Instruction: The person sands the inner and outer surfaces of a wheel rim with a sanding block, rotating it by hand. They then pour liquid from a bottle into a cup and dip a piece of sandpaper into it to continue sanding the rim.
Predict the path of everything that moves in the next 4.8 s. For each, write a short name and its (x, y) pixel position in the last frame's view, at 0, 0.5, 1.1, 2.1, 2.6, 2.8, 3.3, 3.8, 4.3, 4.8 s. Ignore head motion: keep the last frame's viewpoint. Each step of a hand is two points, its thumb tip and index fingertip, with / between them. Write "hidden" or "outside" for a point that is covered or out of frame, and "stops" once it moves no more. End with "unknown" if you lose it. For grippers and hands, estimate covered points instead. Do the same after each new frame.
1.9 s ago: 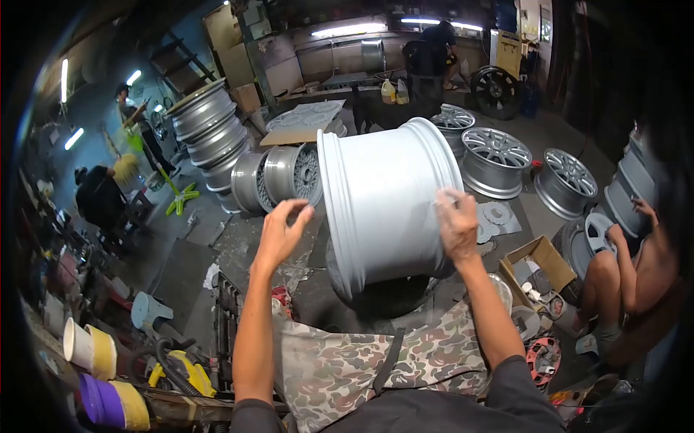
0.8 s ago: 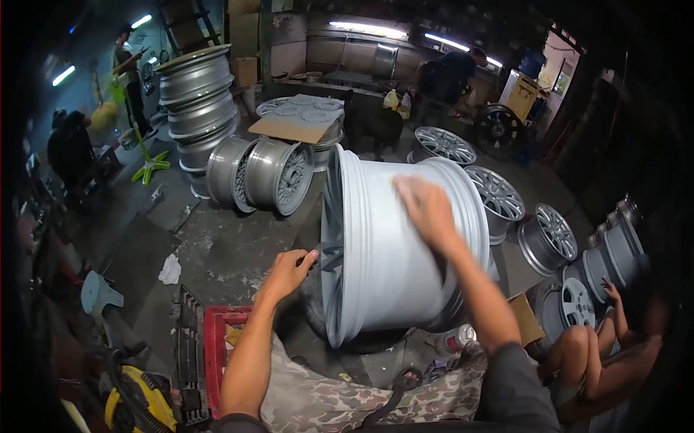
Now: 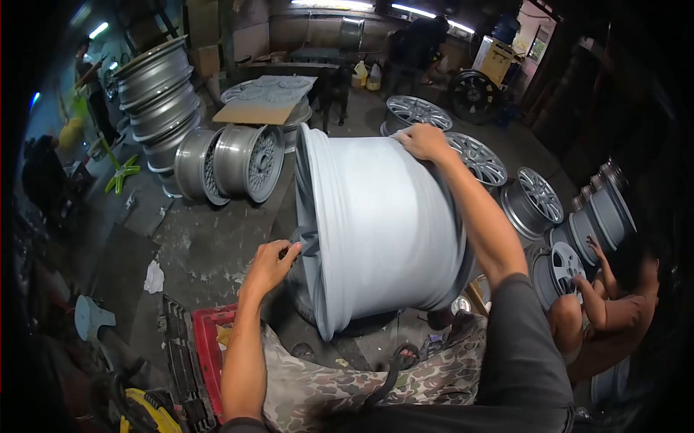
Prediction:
small tan sanding block: (399, 135) hidden hidden (456, 294) (411, 231) (389, 202) (334, 135) hidden hidden hidden
left hand: (298, 246)/(289, 255) (300, 258)/(291, 262) (299, 263)/(290, 268) (290, 265)/(281, 270) (307, 261)/(299, 263) (307, 260)/(301, 261) (310, 269)/(304, 267) (293, 270)/(284, 272) (290, 277)/(282, 278) (312, 275)/(301, 275)
right hand: (402, 138)/(406, 144) (450, 260)/(447, 245) (467, 252)/(466, 235) (453, 295)/(457, 279) (376, 156)/(377, 157) (365, 285)/(360, 267) (332, 135)/(337, 144) (344, 231)/(338, 212) (350, 288)/(347, 270) (329, 146)/(332, 147)

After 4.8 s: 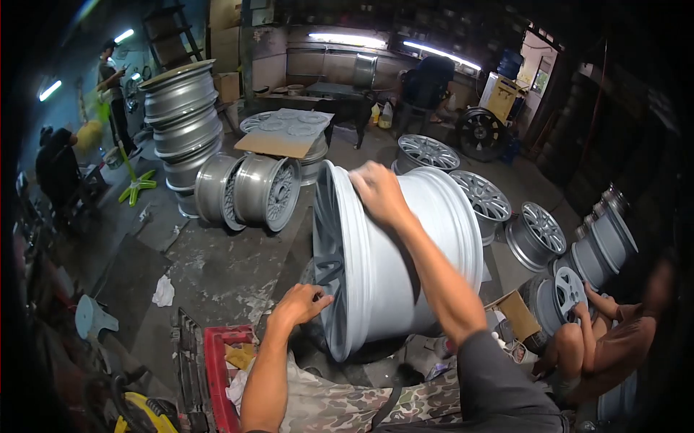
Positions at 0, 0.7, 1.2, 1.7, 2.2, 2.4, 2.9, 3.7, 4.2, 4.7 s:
small tan sanding block: hidden (346, 176) (331, 159) hidden hidden hidden hidden hidden (455, 225) (481, 311)
left hand: (332, 298)/(321, 298) (317, 308)/(306, 307) (306, 304)/(297, 303) (299, 302)/(291, 304) (331, 293)/(323, 293) (334, 290)/(327, 290) (327, 286)/(318, 289) (340, 282)/(337, 276) (341, 283)/(339, 278) (345, 291)/(341, 287)
right hand: (355, 182)/(356, 183) (346, 188)/(345, 184) (328, 160)/(335, 164) (343, 200)/(344, 193) (370, 336)/(365, 323) (369, 265)/(365, 250) (383, 309)/(379, 294) (409, 306)/(406, 290) (453, 243)/(453, 227) (480, 322)/(479, 313)

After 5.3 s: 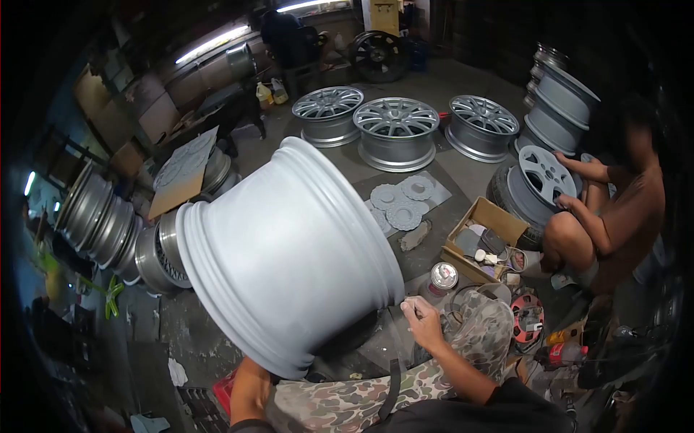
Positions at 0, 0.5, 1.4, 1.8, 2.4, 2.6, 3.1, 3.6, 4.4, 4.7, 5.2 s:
large light-grey primed wheel rim: (288, 258) (293, 255) (291, 250) (298, 255) (297, 259) (299, 259) (302, 260) (312, 267) stops
small tan sanding block: (409, 306) (400, 306) (390, 249) (396, 259) (397, 261) (407, 259) (414, 251) (432, 258) (399, 247) (417, 247) (460, 242)
left hand: (270, 356)/(274, 352) (269, 361)/(274, 359) (289, 327)/(294, 326) (271, 304)/(276, 305) (260, 307)/(284, 339) (250, 297)/(275, 324) (257, 301)/(270, 309) (282, 366)/(283, 375) (390, 393)/(384, 394) (397, 379)/(391, 380) (394, 371)/(387, 371)
right hand: (406, 304)/(406, 303) (395, 304)/(401, 302) (382, 247)/(399, 261) (390, 255)/(407, 267) (392, 256)/(407, 267) (401, 255)/(409, 267) (426, 248)/(417, 251) (445, 254)/(432, 252) (411, 244)/(398, 250) (427, 242)/(417, 245) (468, 234)/(459, 236)

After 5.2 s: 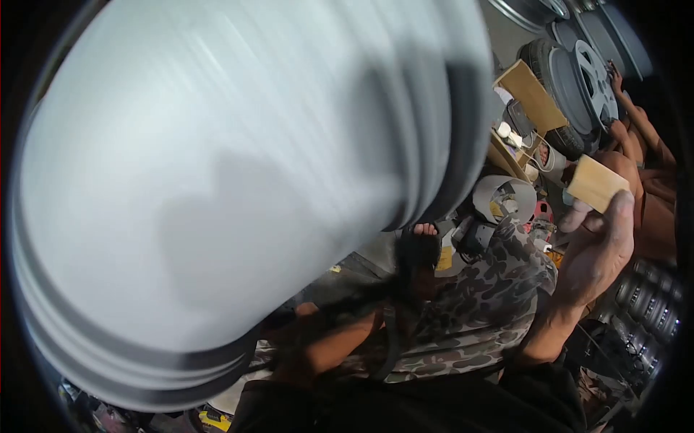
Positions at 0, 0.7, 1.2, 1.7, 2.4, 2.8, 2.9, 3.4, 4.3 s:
small tan sanding block: (596, 184) (528, 395) outside (390, 414) (450, 230) (503, 198) (492, 190) hidden hidden
small grey sandpaper piece: hidden hidden outside (374, 427) (257, 392) (241, 401) (236, 405) (240, 402) (244, 402)
left hand: (383, 264)/(372, 259) (446, 357)/(433, 332) outside (373, 418)/(358, 422) (250, 391)/(265, 396) (243, 402)/(247, 406) (239, 406)/(244, 413) (241, 405)/(248, 410) (241, 405)/(249, 408)
right hand: (626, 195)/(591, 165) (553, 393)/(526, 378) outside (410, 417)/(408, 408) (449, 234)/(455, 228) (502, 195)/(507, 189) (493, 192)/(498, 185) (498, 191)/(503, 197) (454, 247)/(458, 235)

